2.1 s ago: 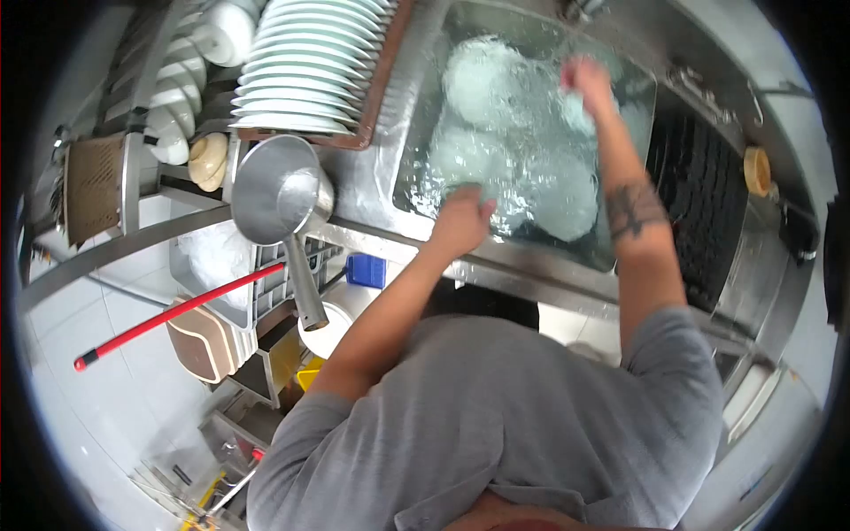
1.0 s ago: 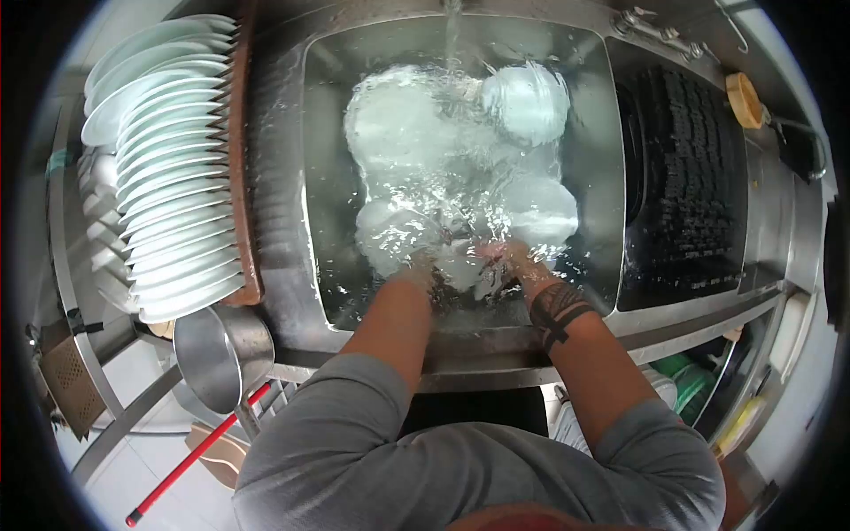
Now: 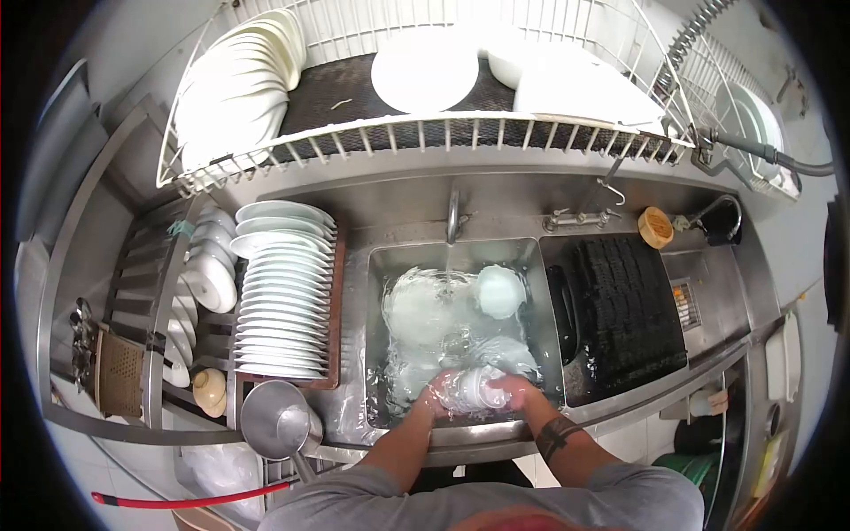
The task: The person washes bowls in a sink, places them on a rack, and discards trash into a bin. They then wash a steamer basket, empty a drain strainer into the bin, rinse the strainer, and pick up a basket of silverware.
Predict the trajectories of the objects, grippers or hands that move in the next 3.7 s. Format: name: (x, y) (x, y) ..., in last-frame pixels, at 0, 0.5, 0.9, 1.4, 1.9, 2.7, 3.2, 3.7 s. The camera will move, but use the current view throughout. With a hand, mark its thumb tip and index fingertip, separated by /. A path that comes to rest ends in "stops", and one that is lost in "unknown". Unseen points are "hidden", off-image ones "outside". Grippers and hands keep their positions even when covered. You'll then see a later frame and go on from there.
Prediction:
stack of small white bowls: (471, 390) (460, 383) (454, 380) (457, 374) (464, 382) (474, 389) (468, 395) (467, 392)
left hand: (453, 370)/(466, 372) (442, 360)/(455, 364) (429, 358)/(441, 361) (431, 352)/(444, 351) (438, 350)/(430, 349) (457, 354)/(441, 348) (455, 356)/(461, 357) (451, 353)/(453, 348)
right hand: (488, 378)/(485, 375) (473, 371)/(465, 370) (474, 388)/(469, 378) (470, 369)/(464, 357) (479, 366)/(468, 359) (476, 351)/(467, 360) (470, 370)/(464, 369) (469, 382)/(467, 379)

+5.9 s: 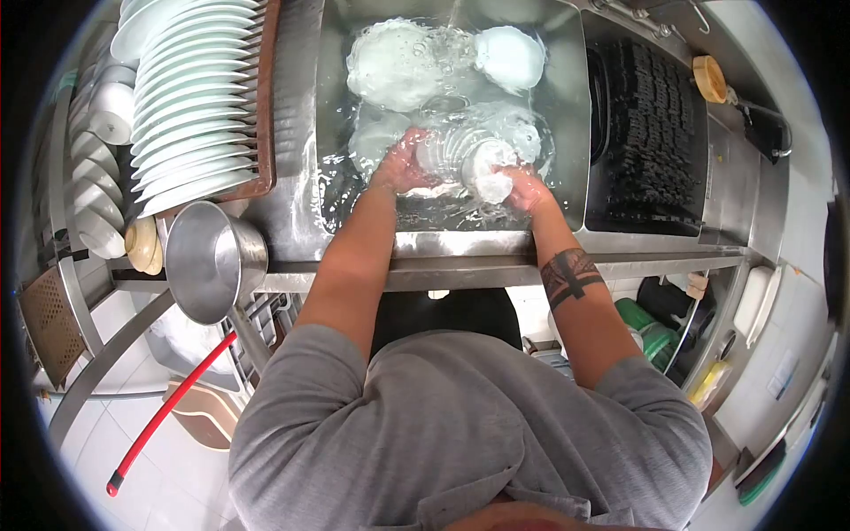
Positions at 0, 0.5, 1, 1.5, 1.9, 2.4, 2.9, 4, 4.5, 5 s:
stack of small white bowls: (467, 159) (475, 149) (463, 142) (458, 148) (469, 116) (443, 89) (429, 126) (416, 103) (393, 152) (412, 157)
left hand: (424, 134)/(429, 128) (440, 131)/(441, 128) (423, 110)/(445, 114) (424, 91)/(457, 93) (397, 76)/(440, 55) (405, 46)/(353, 32) (385, 80)/(348, 63) (319, 55)/outside (316, 124)/(365, 85) (327, 109)/(367, 81)
right hand: (490, 161)/(484, 162) (506, 140)/(490, 139) (491, 153)/(489, 132) (479, 158)/(483, 119) (512, 126)/(523, 95) (567, 102)/(506, 74) (532, 127)/(501, 107) (590, 115)/(494, 54) (431, 128)/(465, 116) (482, 173)/(457, 125)

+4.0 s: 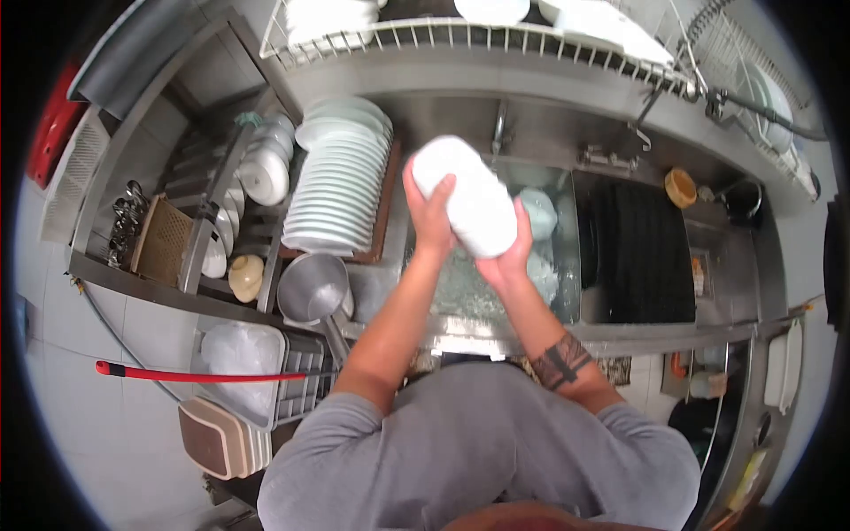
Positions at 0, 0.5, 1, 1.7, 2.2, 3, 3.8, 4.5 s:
stack of small white bowls: (465, 196) (453, 243) (462, 241) (467, 239) (425, 82) outside (421, 6) (416, 10)
round white bowl: (491, 8) (491, 8) (491, 8) (491, 8) (491, 8) (491, 8) (513, 12) outside
left hand: (448, 174)/(428, 154) (417, 224)/(442, 211) (429, 210)/(446, 205) (416, 209)/(445, 198) (361, 23)/(380, 16) outside outside outside
right hand: (520, 199)/(489, 185) (471, 220)/(489, 229) (493, 246)/(484, 232) (502, 249)/(495, 228) (493, 97)/(464, 69) outside outside outside

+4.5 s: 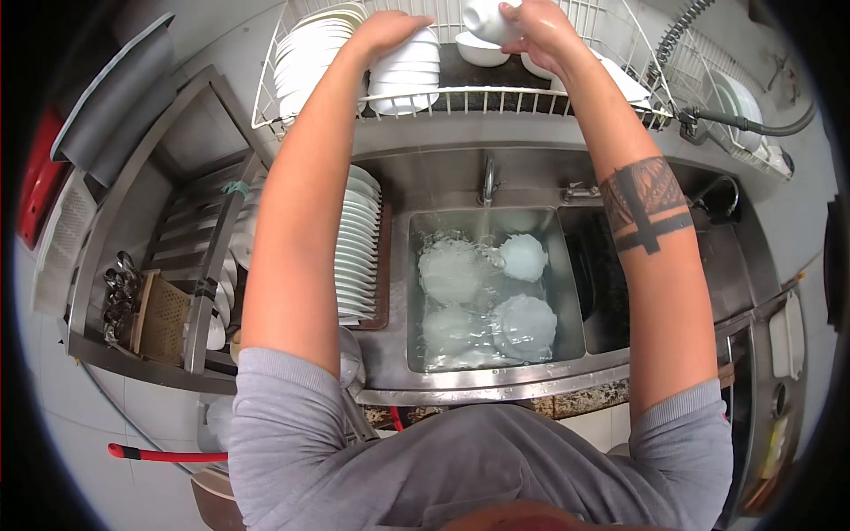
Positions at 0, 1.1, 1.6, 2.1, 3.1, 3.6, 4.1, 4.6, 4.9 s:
stack of small white bowls: (405, 72) (405, 73) (406, 72) (405, 76) (402, 77) (405, 74) (402, 84) stops
round white bowl: (491, 19) (520, 27) stops
round white bowl: (482, 50) (482, 50) (447, 6) (426, 14) hidden hidden hidden hidden hidden
squarish white dish: (577, 64) (577, 64) (577, 64) (577, 64) (588, 61) (432, 7) (413, 43) (406, 50) (407, 51)
left hand: (429, 24)/(406, 31) (432, 17)/(417, 27) (430, 18)/(413, 28) (430, 19)/(410, 29) (433, 23)/(412, 28) (432, 23)/(413, 30) (435, 25)/(423, 25) (430, 24)/(417, 21) (426, 26)/(410, 20)
right hand: (501, 11)/(493, 15) (461, 22)/(466, 16) outside (481, 3)/(458, 7) (568, 42)/(575, 39) outside (399, 6)/(414, 11) (526, 45)/(528, 32) (558, 59)/(556, 42)

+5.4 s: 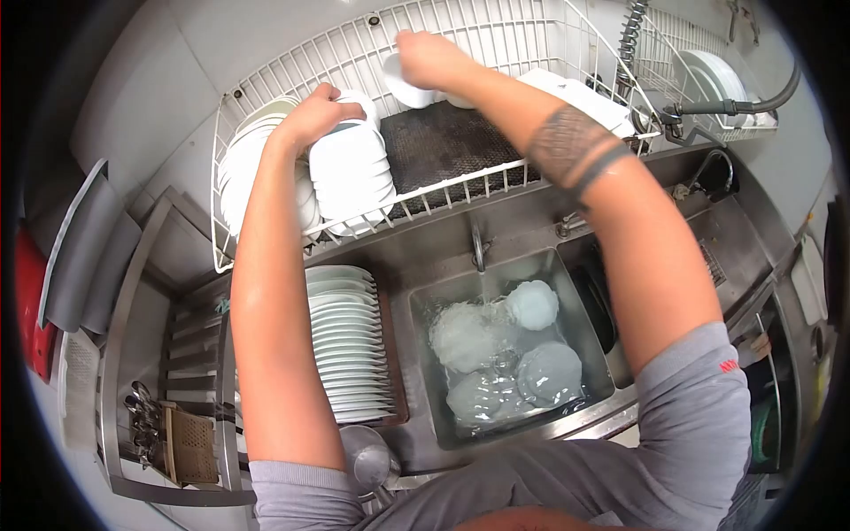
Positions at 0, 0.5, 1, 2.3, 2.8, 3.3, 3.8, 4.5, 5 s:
round white bowl: (460, 100) (460, 100) (460, 100) (460, 100) (439, 105) (378, 110) (359, 102) (336, 121) (340, 110)
round white bowl: (410, 80) (359, 93) (363, 103) (363, 104) (357, 103) hidden hidden hidden hidden
left hand: (362, 112)/(336, 94) (362, 95)/(337, 101) (362, 95)/(347, 109) (361, 99)/(353, 78) (364, 107)/(365, 104) (354, 84)/(351, 92) (372, 108)/(348, 94) (389, 151)/(345, 110) (384, 145)/(374, 120)
right hand: (411, 60)/(409, 52) (345, 81)/(352, 74) (343, 92)/(348, 90) (446, 72)/(446, 63) (449, 86)/(452, 87) (365, 88)/(371, 84) (348, 100)/(348, 91) (323, 98)/(332, 101) (337, 92)/(358, 100)

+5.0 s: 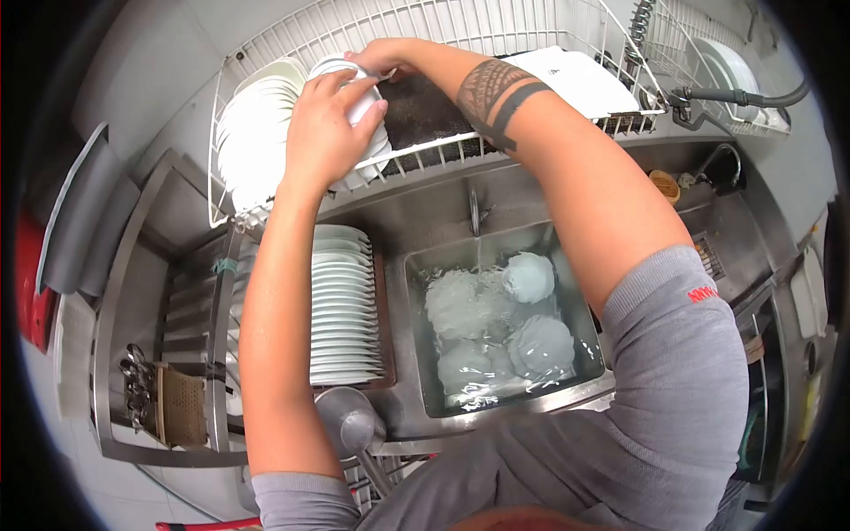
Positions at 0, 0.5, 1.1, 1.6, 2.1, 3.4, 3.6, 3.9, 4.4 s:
stack of small white bowls: (361, 143) (372, 128) (372, 128) (372, 128) (372, 128) hidden hidden hidden hidden
left hand: (381, 102)/(372, 78) (406, 142)/(414, 130) (488, 324)/(482, 324) (472, 379)/(472, 370) (513, 380)/(512, 374) (767, 302)/(769, 297) (777, 306)/(777, 293) (771, 302)/(767, 289) (758, 281)/(750, 285)
right hand: (339, 52)/(361, 61) (687, 137)/(677, 114) (639, 463)/(635, 467) (615, 508)/(608, 514) (656, 486)/(652, 488) (745, 472)/(747, 476) unknown

